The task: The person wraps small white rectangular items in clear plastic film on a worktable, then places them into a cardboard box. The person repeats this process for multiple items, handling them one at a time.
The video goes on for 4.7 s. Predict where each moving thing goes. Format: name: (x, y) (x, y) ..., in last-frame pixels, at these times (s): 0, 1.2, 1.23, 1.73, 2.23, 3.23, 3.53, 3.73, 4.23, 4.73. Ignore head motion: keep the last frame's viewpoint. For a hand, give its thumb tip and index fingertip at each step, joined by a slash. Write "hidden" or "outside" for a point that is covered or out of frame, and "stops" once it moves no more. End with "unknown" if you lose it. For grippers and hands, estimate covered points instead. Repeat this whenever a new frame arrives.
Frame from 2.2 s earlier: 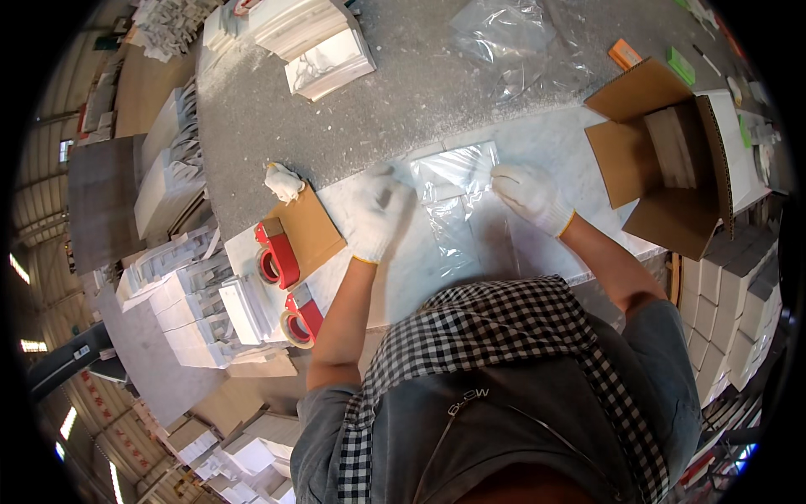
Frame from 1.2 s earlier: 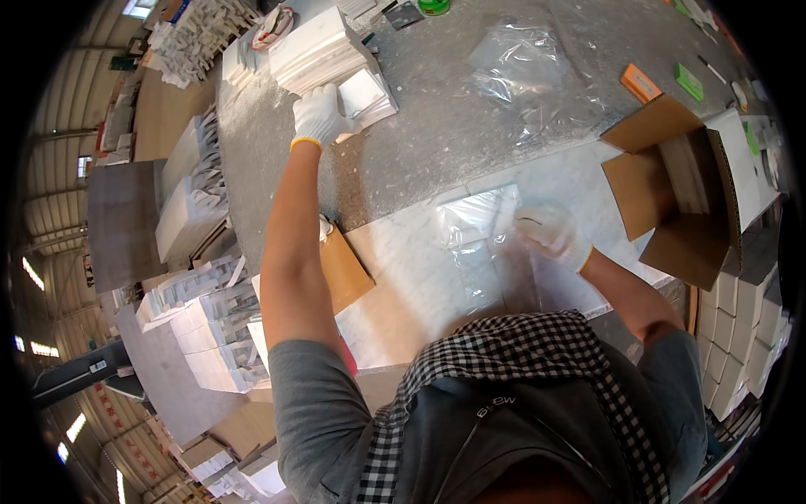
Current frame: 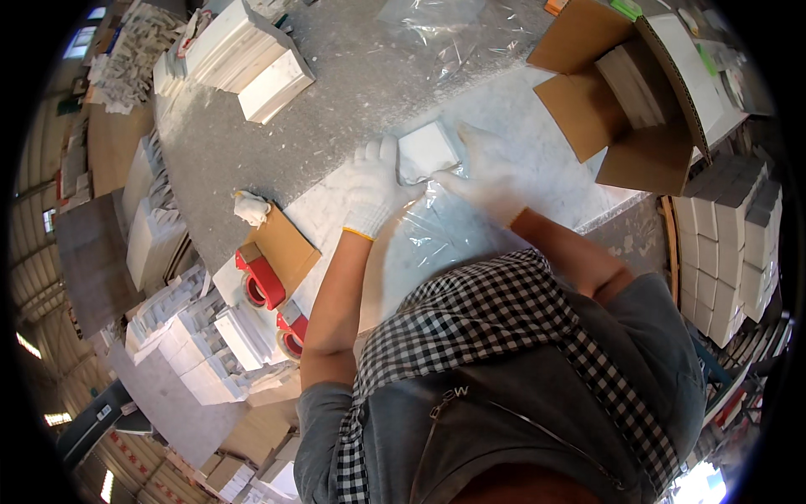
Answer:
clear plastic film: (441, 217) (441, 217) (441, 217) (436, 218) (437, 226) (374, 91) (397, 115) (395, 111) (399, 128) (402, 130)
white marble tile: (413, 154) (416, 156) (416, 155) (420, 156) (407, 170) stops
left hand: (421, 188)/(389, 141) (423, 190)/(391, 134) (425, 190)/(391, 133) (423, 186)/(387, 133) (369, 214)/(353, 187) (365, 142)/(368, 142) (366, 142)/(367, 145) (364, 142)/(364, 146) (315, 118)/(293, 110) (290, 104)/(268, 76)
right hand: (443, 171)/(459, 127) (496, 199)/(492, 188) (496, 215)/(491, 206) (493, 285)/(506, 281) (493, 300)/(489, 295) (348, 14)/(353, 24) (408, 91)/(419, 73) (412, 114)/(416, 87) (428, 124)/(426, 98) (430, 126)/(426, 103)

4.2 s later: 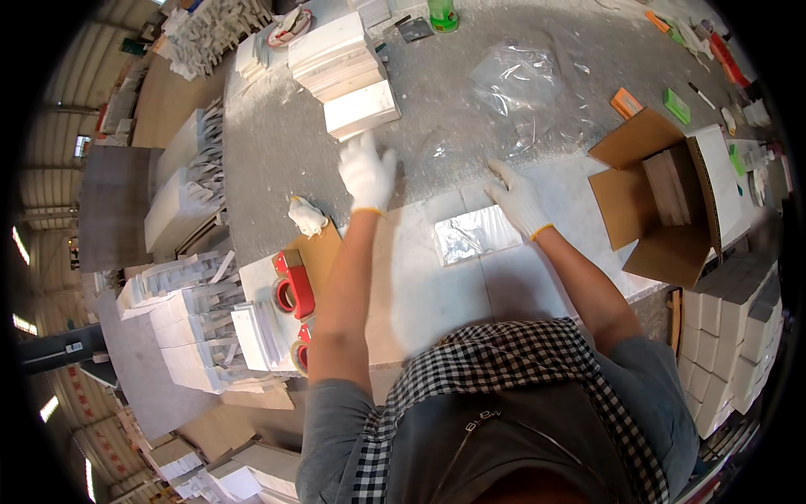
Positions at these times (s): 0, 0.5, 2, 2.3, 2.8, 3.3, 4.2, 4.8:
clear plastic film: (456, 183) (459, 180) (461, 167) (456, 151) (458, 158) (494, 282) (488, 261) (478, 263)
white marble tile: (359, 107) (364, 109) (484, 227) (476, 232) stops
left hand: (391, 152)/(373, 138) (368, 131)/(353, 97) (490, 251)/(459, 196) (433, 186)/(385, 165) (419, 122)/(420, 116) (484, 310)/(486, 298) (414, 205)/(402, 190) (374, 136)/(361, 102)
right hand: (491, 188)/(493, 163) (493, 190)/(493, 168) (469, 163)/(473, 133) (451, 112)/(458, 82) (470, 100)/(465, 61) (538, 303)/(522, 291) (502, 317)/(497, 309) (491, 313)/(481, 312)

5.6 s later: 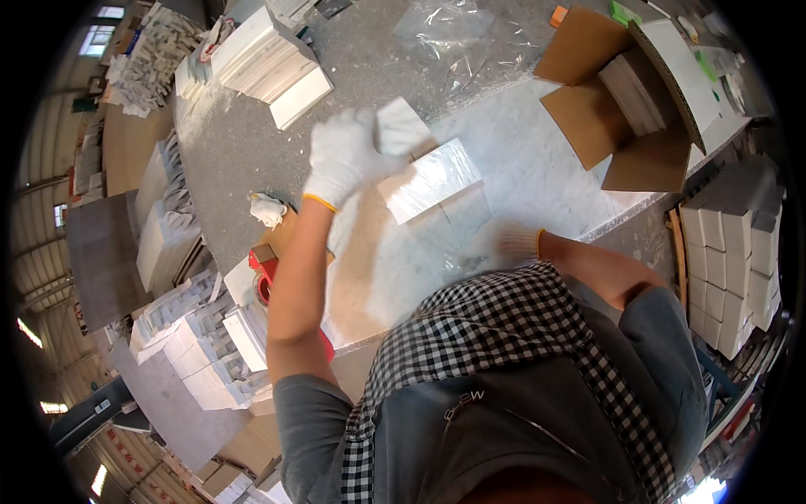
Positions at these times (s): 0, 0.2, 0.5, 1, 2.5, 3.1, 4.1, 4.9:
clear plastic film: (451, 227) (459, 232) (462, 233) (441, 236) (411, 142) (420, 168) stops
white marble tile: (384, 135) (426, 165) (434, 170) (427, 180) stops
left hand: (406, 162)/(364, 133) (448, 187)/(400, 154) (471, 191)/(412, 156) (386, 213)/(373, 166) (379, 158)/(388, 160) (379, 159)/(381, 165) (314, 121)/(298, 96) (334, 120)/(312, 90)
right hand: (472, 268)/(471, 261) (466, 266)/(459, 258) (471, 266)/(460, 260) (468, 254)/(454, 243) (426, 122)/(413, 96) (429, 130)/(422, 115) (429, 139)/(421, 126) (429, 136)/(423, 122)

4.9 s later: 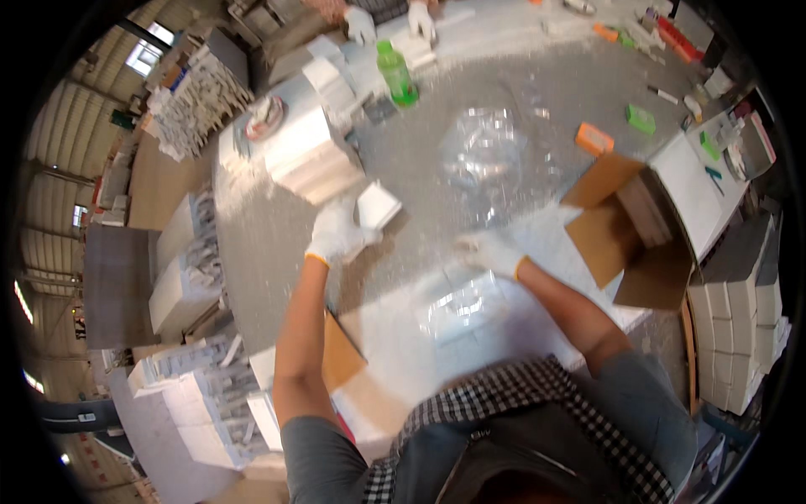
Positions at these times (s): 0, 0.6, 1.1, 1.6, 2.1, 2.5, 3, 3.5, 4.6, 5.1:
clear plastic film: (453, 290) (450, 257) (437, 256) (431, 255) (447, 260) (464, 317) (472, 307) (472, 295) (476, 280) (476, 291)
stack of white marble tiles: (467, 324) (467, 324) (467, 324) (467, 324) (467, 324) (467, 324) (471, 310) (474, 298) (479, 289) (479, 299)
white marble tile: (365, 212) (472, 306) (464, 307) (458, 310) (458, 310) (458, 310) (463, 304) (473, 282) (473, 276) (472, 291)
left hand: (379, 236)/(358, 199) (473, 333)/(450, 284) (476, 333)/(451, 280) (404, 282)/(405, 283) (412, 290)/(411, 277) (438, 353)/(437, 339) (453, 319)/(437, 290) (461, 302)/(446, 282) (451, 286)/(422, 272) (447, 298)/(434, 291)
right hand: (463, 256)/(457, 241) (461, 253)/(450, 237) (462, 251)/(456, 235) (447, 238)/(435, 209) (487, 261)/(465, 221) (508, 322)/(496, 316) (510, 331)/(497, 320) (511, 294)/(495, 286) (490, 247)/(491, 225) (491, 273)/(489, 244)

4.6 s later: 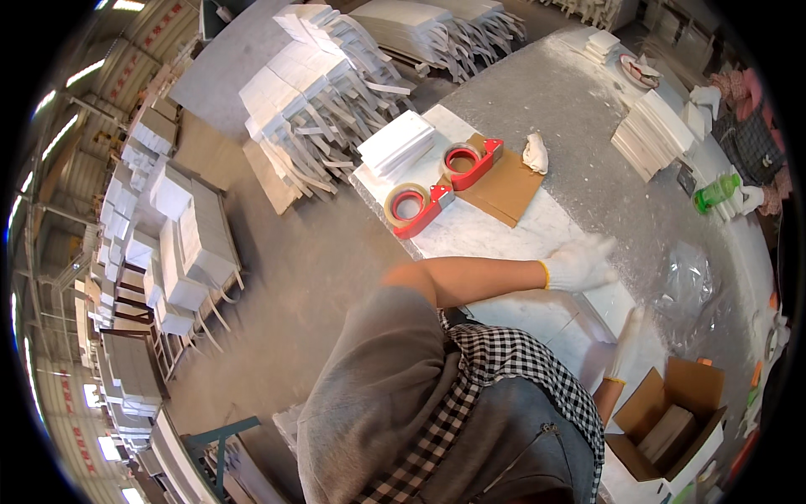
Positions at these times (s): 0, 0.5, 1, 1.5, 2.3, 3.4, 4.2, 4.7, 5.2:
clear plastic film: (608, 306) (601, 310) (578, 318) (564, 331) (576, 344) (539, 285) (533, 306) (639, 376) (667, 394)
stack of white marble tiles: (602, 311) (596, 314) (581, 317) (567, 331) (577, 341) (542, 287) (536, 312) (643, 384) (667, 407)
left hand: (610, 286)/(604, 257) (601, 286)/(584, 271) (548, 333)/(568, 266) (531, 341)/(562, 307) (553, 354)/(599, 319) (528, 308)/(546, 274) (529, 307)/(553, 290) (642, 370)/(650, 360) (669, 409)/(673, 398)
right hand: (637, 309)/(644, 304) (622, 317)/(632, 308) (563, 355)/(612, 326) (543, 367)/(610, 339) (551, 369)/(603, 332) (517, 327)/(576, 284) (547, 290)/(582, 279) (684, 472)/(703, 453) (699, 456)/(698, 443)

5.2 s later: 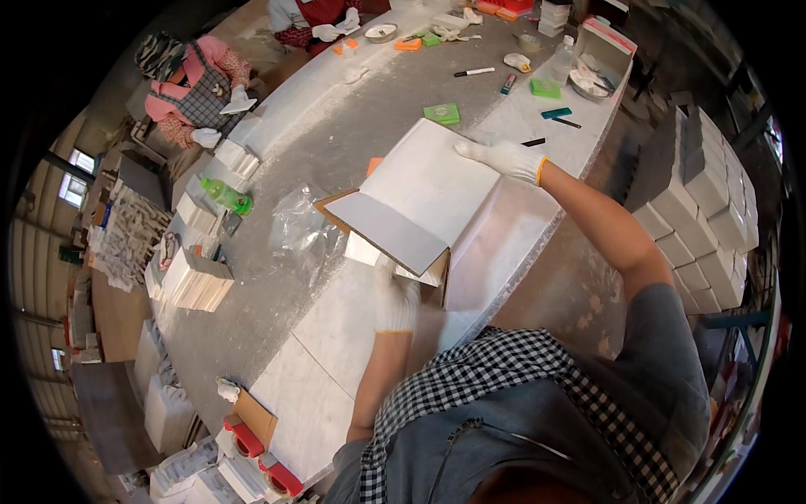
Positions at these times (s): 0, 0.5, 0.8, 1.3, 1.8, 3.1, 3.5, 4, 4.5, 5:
stack of white marble tiles: (384, 261) hidden hidden hidden hidden (414, 278) (412, 242) (423, 243) stops
cardboard box: (422, 202) (422, 203) (420, 203) (424, 203) (436, 207) (398, 258) (433, 211) (436, 213) stops
left hand: (390, 252)/(391, 234) (388, 239)/(401, 233) (394, 219)/(408, 216) (415, 189)/(429, 191) (415, 193)/(429, 196) (424, 254)/(405, 252) (451, 262)/(432, 260) (463, 278)/(436, 276) (421, 278)/(415, 249) (413, 304)/(408, 266)
right hand: (458, 146)/(460, 138) (455, 150)/(456, 139) (454, 152)/(455, 142) (456, 149)/(449, 144) (461, 142)/(443, 157) (418, 189)/(418, 174) (495, 158)/(488, 151) (523, 141)/(514, 125) (488, 243)/(481, 211) (495, 231)/(492, 204)

